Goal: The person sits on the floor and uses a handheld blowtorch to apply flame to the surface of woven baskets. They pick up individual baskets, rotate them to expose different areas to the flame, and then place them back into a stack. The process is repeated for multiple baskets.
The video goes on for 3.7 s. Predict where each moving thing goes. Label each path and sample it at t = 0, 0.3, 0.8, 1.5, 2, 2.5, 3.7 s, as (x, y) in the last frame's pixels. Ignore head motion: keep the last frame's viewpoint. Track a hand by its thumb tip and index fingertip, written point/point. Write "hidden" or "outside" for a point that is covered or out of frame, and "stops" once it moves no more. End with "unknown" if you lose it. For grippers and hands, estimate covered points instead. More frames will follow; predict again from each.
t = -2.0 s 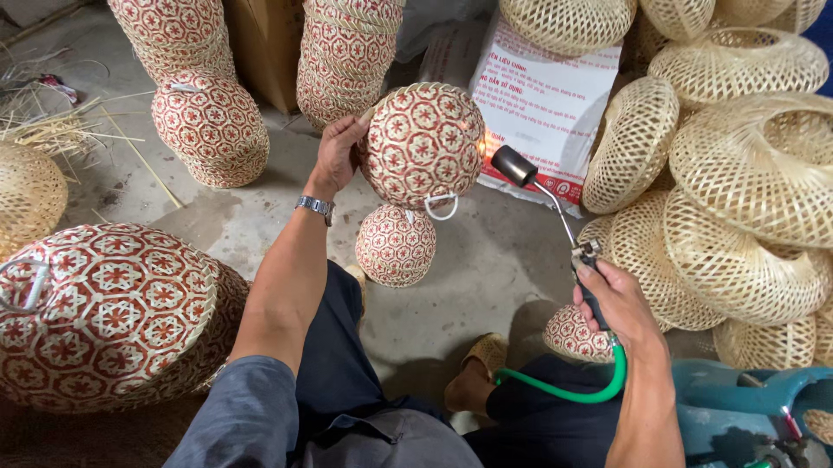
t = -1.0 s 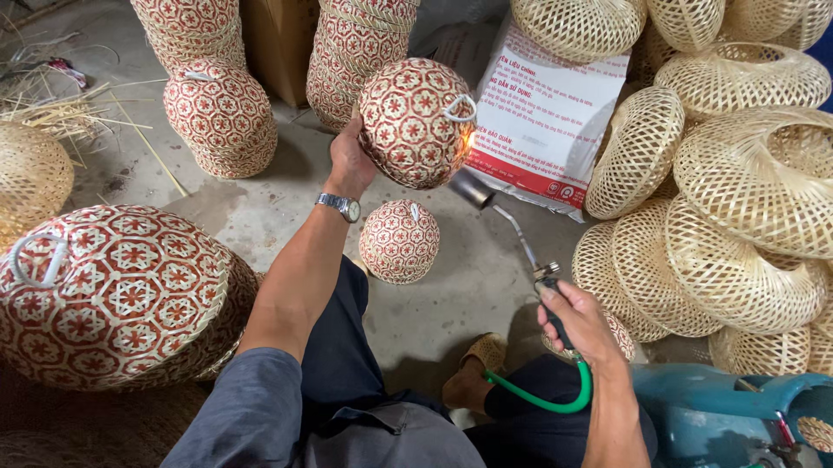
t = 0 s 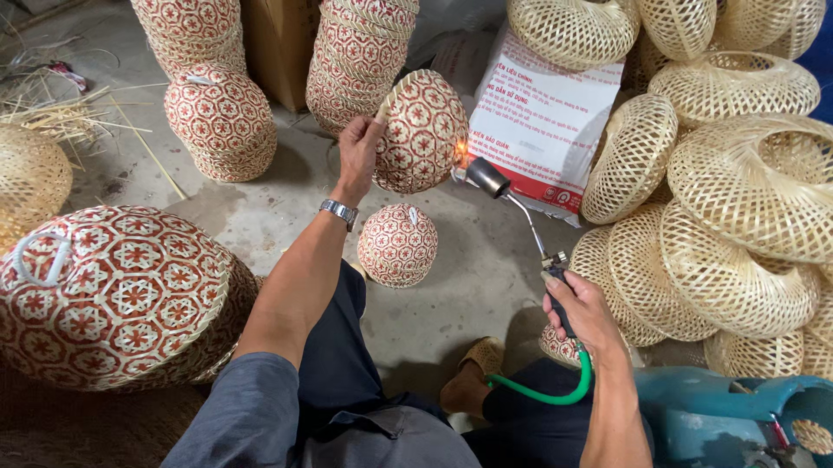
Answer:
blowtorch with green hose: (534, 229) (542, 211) (524, 210) (523, 234) (549, 204) stops
red-patterned woven basket with white loop: (420, 131) (428, 150) (428, 137) (406, 137) (418, 137) (417, 141) (416, 124)
left hand: (379, 118)/(380, 136) (400, 135)/(396, 153) (408, 138)/(411, 148) (364, 137)/(368, 134) (371, 122)/(380, 123) (373, 118)/(382, 123) (361, 121)/(369, 121)
right hand: (548, 282)/(541, 291) (555, 259)/(550, 269) (538, 258)/(536, 271) (535, 280)/(529, 286) (567, 257)/(561, 269) (561, 260)/(557, 273) (560, 263)/(551, 268)

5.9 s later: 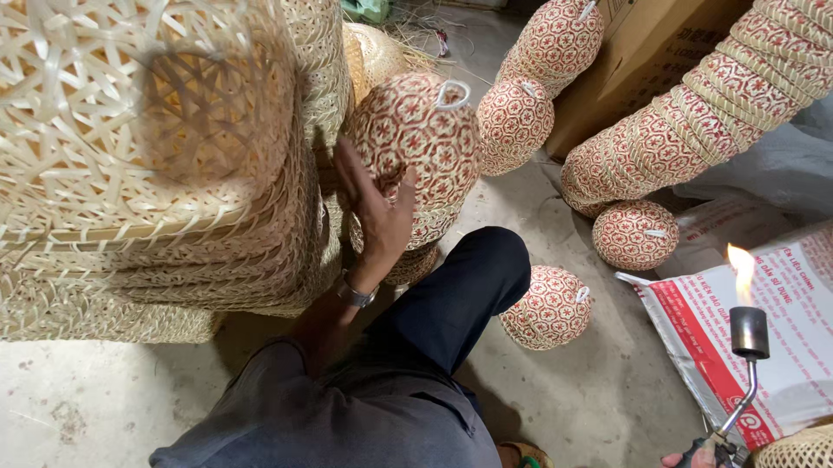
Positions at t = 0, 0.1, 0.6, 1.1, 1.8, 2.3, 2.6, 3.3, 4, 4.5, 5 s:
blowtorch with green hose: hidden (746, 394) (746, 402) (768, 425) (757, 428) (750, 420) (741, 412) (710, 403) (707, 404) (708, 362) (695, 367)
red-patterned woven basket with white loop: (414, 143) (414, 146) (408, 157) (367, 176) stops
red-patterned woven basket with white loop: (548, 306) (548, 306) (548, 306) (548, 306) (549, 306) (600, 319) (636, 285) (620, 244) (638, 239) (639, 266) (642, 257)
left hand: (412, 169)/(347, 137) (444, 168)/(385, 116) (453, 138)/(419, 87) (555, 263)/(569, 228) (580, 314)/(566, 296) (580, 286)/(572, 289) (596, 245)/(595, 252) (616, 185)/(611, 193) (604, 198)/(620, 202) (611, 244)/(623, 246) (607, 243)/(614, 239)

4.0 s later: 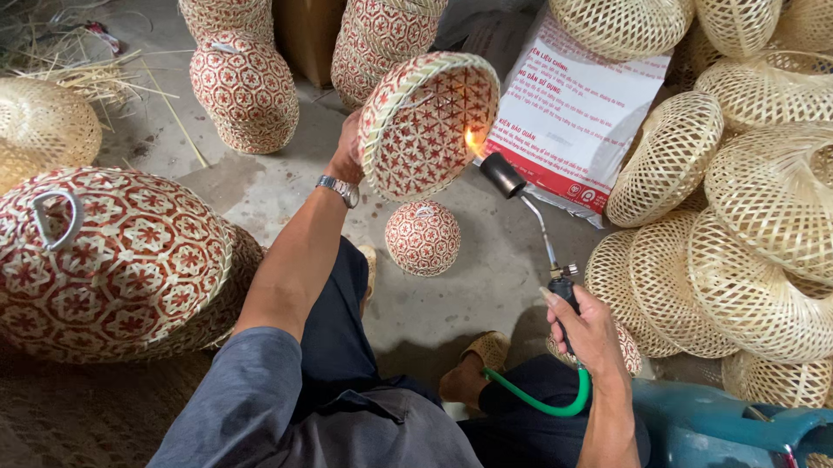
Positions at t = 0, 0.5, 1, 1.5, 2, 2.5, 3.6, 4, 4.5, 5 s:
blowtorch with green hose: (544, 234) (525, 206) (521, 215) (591, 175) (613, 176) (578, 178) (504, 233) (500, 221) (526, 222) (520, 238)
red-patterned woven basket with white loop: (427, 126) (444, 148) (443, 136) (469, 157) (491, 240) (482, 269) (470, 143) (470, 136) (469, 130) (458, 113)
left hand: (376, 106)/(392, 100) (413, 143)/(423, 136) (410, 143)/(415, 133) (409, 149)/(445, 153) (448, 163)/(453, 137) (447, 219)/(451, 213) (435, 176)/(422, 152) (435, 174)/(422, 151) (433, 173)/(418, 143) (426, 161)/(406, 134)
right hand: (548, 297)/(549, 311) (520, 265)/(520, 274) (520, 284)/(516, 289) (534, 232)/(545, 238) (554, 239)/(576, 243) (544, 245)/(562, 250) (508, 277)/(509, 282) (506, 269)/(505, 269) (523, 271)/(522, 275) (526, 289)/(522, 293)

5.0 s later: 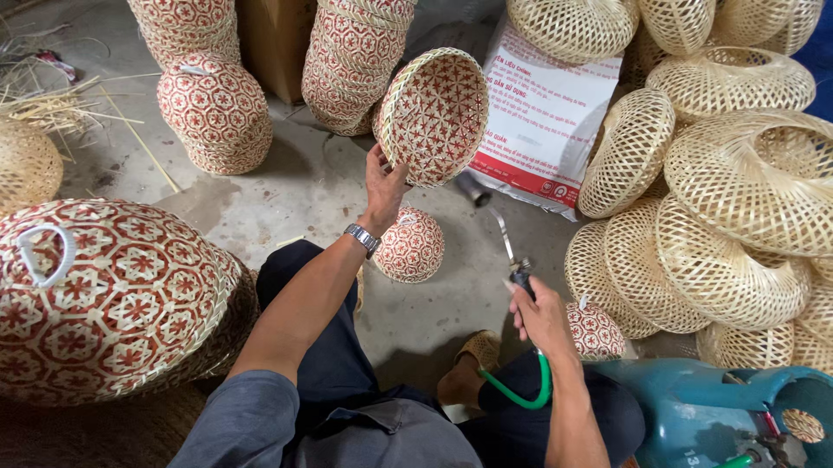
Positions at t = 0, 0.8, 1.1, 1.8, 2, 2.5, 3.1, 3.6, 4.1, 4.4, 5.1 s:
blowtorch with green hose: (504, 234) (544, 220) (541, 212) (568, 230) (579, 236) (540, 233) (536, 235) (518, 242) (532, 229) (537, 212) (507, 235)
red-patterned woven basket with white loop: (433, 117) (445, 155) (451, 168) (451, 250) (446, 259) (427, 168) (416, 142) (414, 137) (414, 134) (425, 155) (404, 138)
left hand: (406, 165)/(384, 140) (405, 163)/(388, 146) (415, 167)/(397, 156) (411, 267)/(419, 248) (413, 260)/(417, 249) (398, 150)/(397, 161) (356, 122)/(372, 112) (355, 123)/(367, 111) (371, 123)/(375, 135) (394, 135)/(383, 154) (363, 137)/(377, 123)
right hand: (514, 284)/(510, 287) (542, 266)/(540, 276) (535, 261)/(534, 270) (562, 280)/(559, 294) (570, 285)/(566, 298) (547, 289)/(543, 301) (552, 294)/(544, 297) (533, 296)/(531, 307) (546, 288)/(538, 292) (549, 267)/(543, 273) (529, 286)/(528, 300)

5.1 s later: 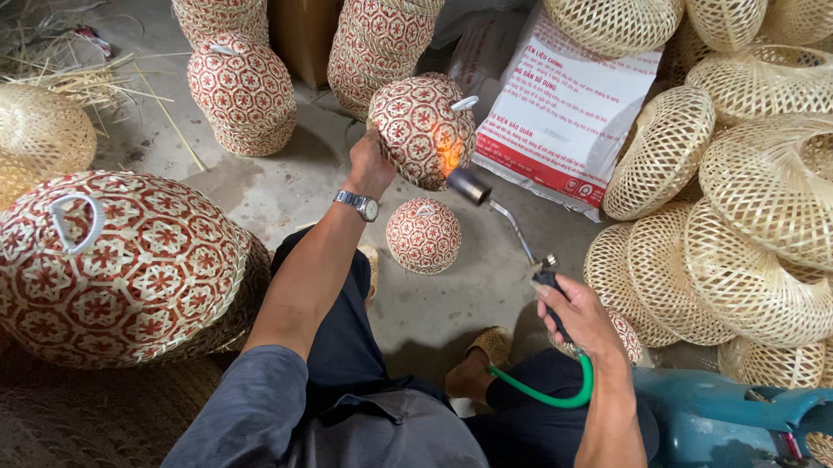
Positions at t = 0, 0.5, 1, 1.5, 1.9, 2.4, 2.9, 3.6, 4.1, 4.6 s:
blowtorch with green hose: (519, 234) (540, 236) (528, 217) (564, 203) (542, 192) (534, 179) (541, 188) (548, 179) (577, 220) (548, 221)
red-patterned woven basket with white loop: (420, 131) (438, 125) (448, 166) (377, 63) (87, 132) (99, 200) (118, 201) (118, 264) stops
left hand: (380, 128)/(394, 114) (378, 115)/(392, 104) (417, 144)/(423, 143) (316, 101)/(329, 91) (21, 275)/(16, 212) (92, 278)/outside (91, 126)/(71, 124) (353, 238)/(353, 212) (428, 223)/(420, 213) (414, 242)/(407, 220)
right hand: (539, 286)/(538, 301) (557, 290)/(550, 292) (555, 271)/(551, 282) (571, 260)/(566, 273) (535, 226)/(532, 240) (532, 227)/(531, 242) (542, 236)/(543, 256) (544, 233)/(542, 250) (569, 281)/(567, 290) (546, 277)/(539, 286)

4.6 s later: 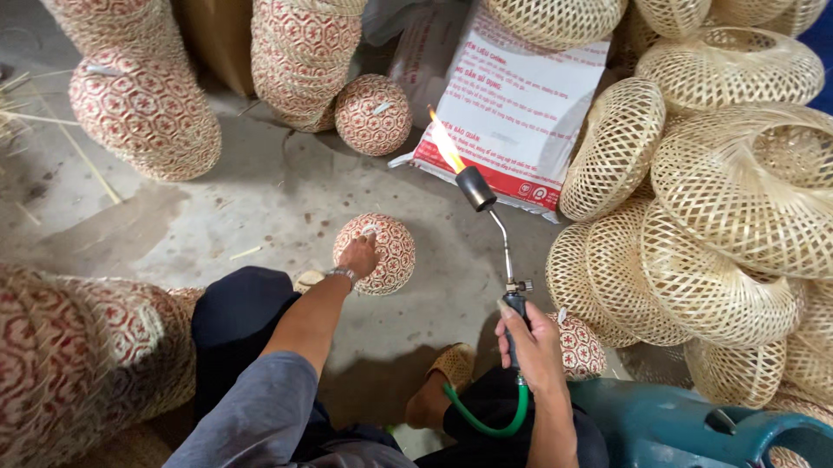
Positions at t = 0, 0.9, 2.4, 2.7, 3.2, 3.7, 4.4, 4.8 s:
blowtorch with green hose: (506, 246) (521, 236) (541, 267) (507, 274) (485, 255) (498, 224) (473, 267) (458, 255)
red-patterned woven basket with white loop: (374, 254) (379, 267) (319, 111) (337, 128) (355, 157) (366, 176) (353, 135) (358, 167)
small red-patterned woven basket: hidden hidden (482, 407) (443, 382) (263, 259) stops
left hand: (380, 256)/(372, 232) (383, 244)/(382, 237) (281, 143)/(311, 127) (281, 122)/(306, 106) (309, 132)/(314, 129) (317, 130)/(329, 138) (300, 125)/(315, 129) (305, 127)/(318, 135)
right hand: (505, 309)/(499, 317) (501, 307)/(508, 306) (521, 333)/(519, 345) (500, 345)/(502, 350) (486, 326)/(487, 333) (505, 302)/(505, 310) (500, 337)/(503, 350) (478, 311)/(484, 323)

